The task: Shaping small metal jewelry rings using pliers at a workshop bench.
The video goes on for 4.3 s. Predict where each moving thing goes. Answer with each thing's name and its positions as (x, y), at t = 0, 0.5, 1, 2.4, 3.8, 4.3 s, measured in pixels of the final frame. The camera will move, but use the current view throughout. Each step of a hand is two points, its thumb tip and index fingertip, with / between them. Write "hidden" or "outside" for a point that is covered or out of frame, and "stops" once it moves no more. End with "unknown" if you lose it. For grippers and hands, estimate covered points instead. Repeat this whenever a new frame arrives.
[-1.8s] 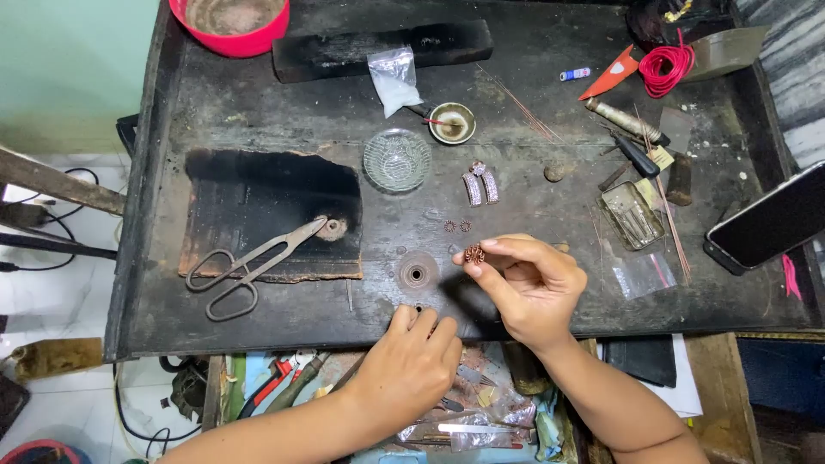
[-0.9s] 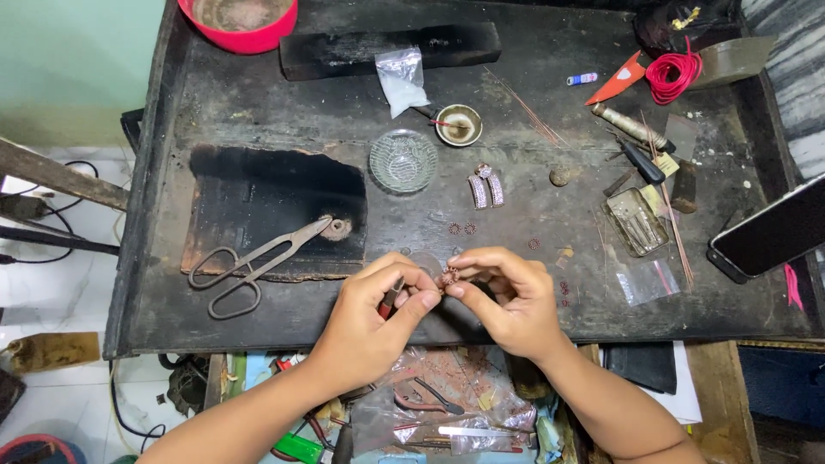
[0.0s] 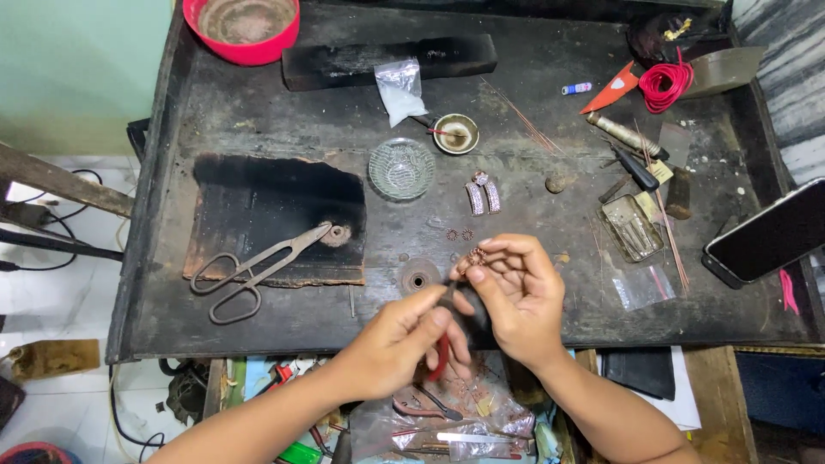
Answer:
small copper wire ring: (474, 256) (468, 270) (464, 277) (459, 285) (454, 291) (454, 290)
red-handled pliers: (443, 322) (446, 327) (437, 328) (431, 318) (430, 313) (429, 312)
left hand: (450, 312)/(469, 315) (448, 317)/(472, 327) (440, 319)/(449, 343) (439, 321)/(423, 351) (437, 320)/(421, 349) (435, 317)/(408, 336)
right hand: (474, 268)/(482, 251) (468, 283)/(478, 266) (464, 290)/(476, 276) (455, 299)/(469, 282) stops

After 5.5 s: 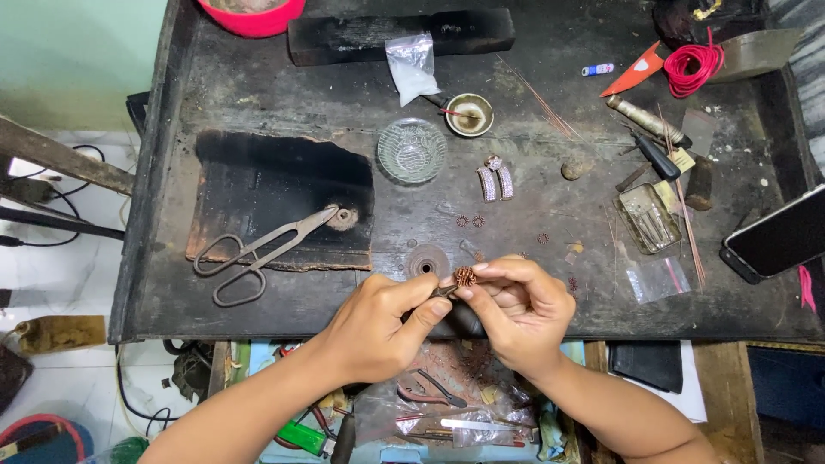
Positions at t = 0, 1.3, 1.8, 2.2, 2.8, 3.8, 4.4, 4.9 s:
red-handled pliers: (436, 296) (437, 294) (437, 292) (437, 290) (410, 288) (401, 308) (397, 307) (396, 296)
left hand: (442, 303)/(415, 318) (444, 300)/(414, 321) (445, 299)/(413, 320) (446, 298)/(419, 323) (441, 290)/(436, 281) (444, 290)/(440, 286) (440, 290)/(434, 284) (438, 281)/(433, 280)
right hand: (463, 286)/(480, 276) (467, 283)/(483, 276) (464, 283)/(481, 273) (465, 283)/(480, 271) (463, 285)/(469, 264) (450, 296)/(457, 286) (453, 292)/(459, 278) (449, 292)/(459, 272)

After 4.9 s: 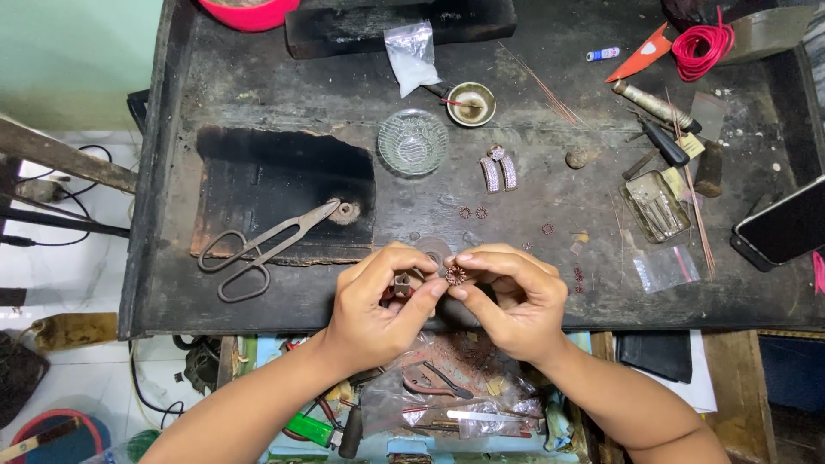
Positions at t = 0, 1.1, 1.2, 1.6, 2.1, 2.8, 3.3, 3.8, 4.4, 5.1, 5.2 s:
small copper wire ring: (455, 275) (498, 214) stops
small copper wire ring: (547, 229) hidden hidden hidden hidden (537, 212) (516, 208) (510, 217) (509, 228) (501, 234) (492, 238)
red-handled pliers: (396, 289) (415, 261) (415, 262) (418, 263) (418, 261) (462, 298) (467, 323) (460, 344) (462, 329) (407, 272) (393, 254)
left hand: (437, 273)/(432, 272) (444, 265)/(445, 265) (445, 265)/(446, 265) (446, 267)/(448, 267) (443, 266)/(447, 265) (455, 290)/(469, 283) (461, 302)/(469, 285) (426, 326)/(433, 345) (428, 335)/(438, 331) (438, 274)/(442, 275) (430, 265)/(433, 269)
right hand: (450, 284)/(458, 264) (500, 225)/(497, 205) (499, 226)/(495, 205) (549, 174)/(560, 158) (553, 225)/(553, 210) (544, 223)/(540, 205) (517, 215)/(521, 196) (508, 227)/(515, 208) (507, 235)/(517, 220) (498, 244)/(505, 226) (488, 247)/(496, 229)

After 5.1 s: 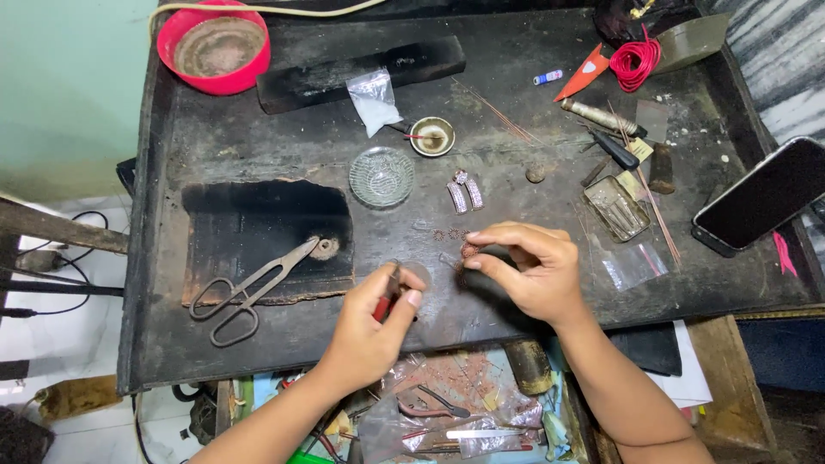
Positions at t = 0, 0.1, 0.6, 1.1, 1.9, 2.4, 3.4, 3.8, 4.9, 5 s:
small copper wire ring: (469, 250) (460, 255) (403, 261) (447, 253) (442, 262) (441, 281) (438, 288) stops
red-handled pliers: (387, 295) (371, 280) (346, 272) (425, 310) (406, 319) (418, 318) (417, 315) stops
left hand: (416, 293)/(420, 294) (406, 286)/(410, 289) (391, 274)/(387, 271) (422, 308)/(439, 301) (403, 308)/(417, 335) (425, 327)/(421, 349) (424, 323)/(418, 356) (423, 322)/(411, 355) (422, 312)/(406, 359) (422, 317)/(406, 362)
right hand: (466, 259)/(470, 242) (457, 263)/(462, 246) (403, 263)/(399, 245) (446, 263)/(450, 245) (439, 276)/(446, 252) (439, 292)/(448, 270) (436, 299)/(449, 285) stops

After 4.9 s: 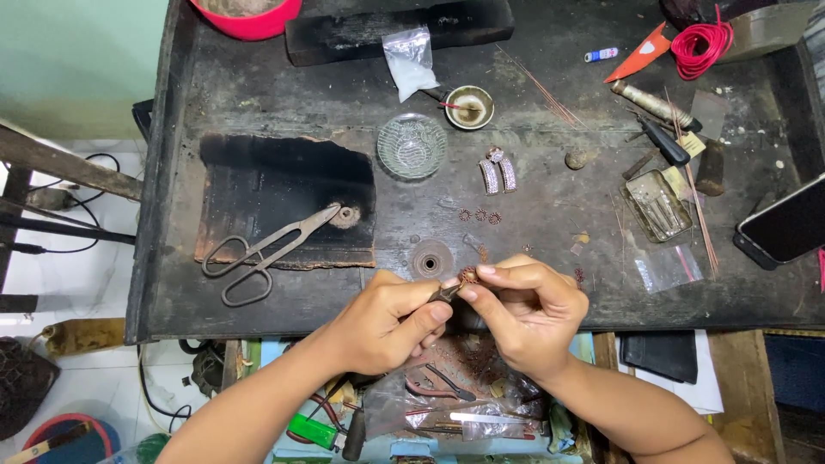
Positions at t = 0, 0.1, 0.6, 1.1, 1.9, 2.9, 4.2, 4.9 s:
small copper wire ring: (468, 277) (468, 277) (467, 275) (467, 275) (468, 291) (470, 295) (523, 230) (529, 211)
red-handled pliers: (441, 296) (441, 296) (441, 294) (440, 294) (442, 302) (441, 304) (437, 303) (469, 294)
left hand: (452, 299)/(429, 346) (450, 304)/(428, 348) (450, 300)/(429, 347) (451, 302)/(430, 348) (446, 306)/(427, 321) (447, 308)/(429, 325) (459, 308)/(461, 301) (468, 287)/(473, 269)
right hand: (465, 289)/(481, 273) (466, 289)/(483, 276) (465, 282)/(479, 269) (465, 283)/(478, 272) (462, 293)/(477, 296) (467, 296)/(482, 299) (517, 237)/(531, 220) (520, 221)/(535, 202)

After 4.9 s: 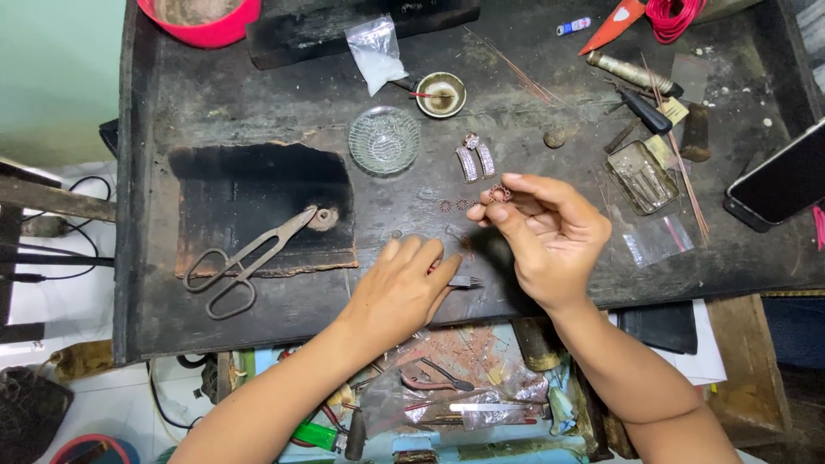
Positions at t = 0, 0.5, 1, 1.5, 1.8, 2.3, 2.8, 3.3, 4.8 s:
small copper wire ring: (500, 195) (492, 204) (484, 212) (481, 218) (476, 218) (440, 238) (427, 250) (431, 252) (455, 229)
red-handled pliers: (454, 284) (456, 284) (458, 315) (472, 342) (437, 313) (368, 257) (365, 263) (370, 289) (399, 308)
left hand: (453, 277)/(456, 258) (450, 279)/(454, 262) (449, 296)/(444, 296) (449, 333)/(449, 337) (451, 330)/(451, 344) (409, 263)/(409, 258) (411, 265)/(410, 257) (420, 274)/(416, 265) (401, 288)/(409, 315)
right hand: (492, 206)/(506, 185) (487, 216)/(499, 189) (478, 224)/(490, 206) (474, 231)/(486, 209) (469, 233)/(482, 209) (438, 249)/(444, 224) (431, 262)/(432, 238) (437, 261)/(439, 236) (451, 242)/(462, 221)

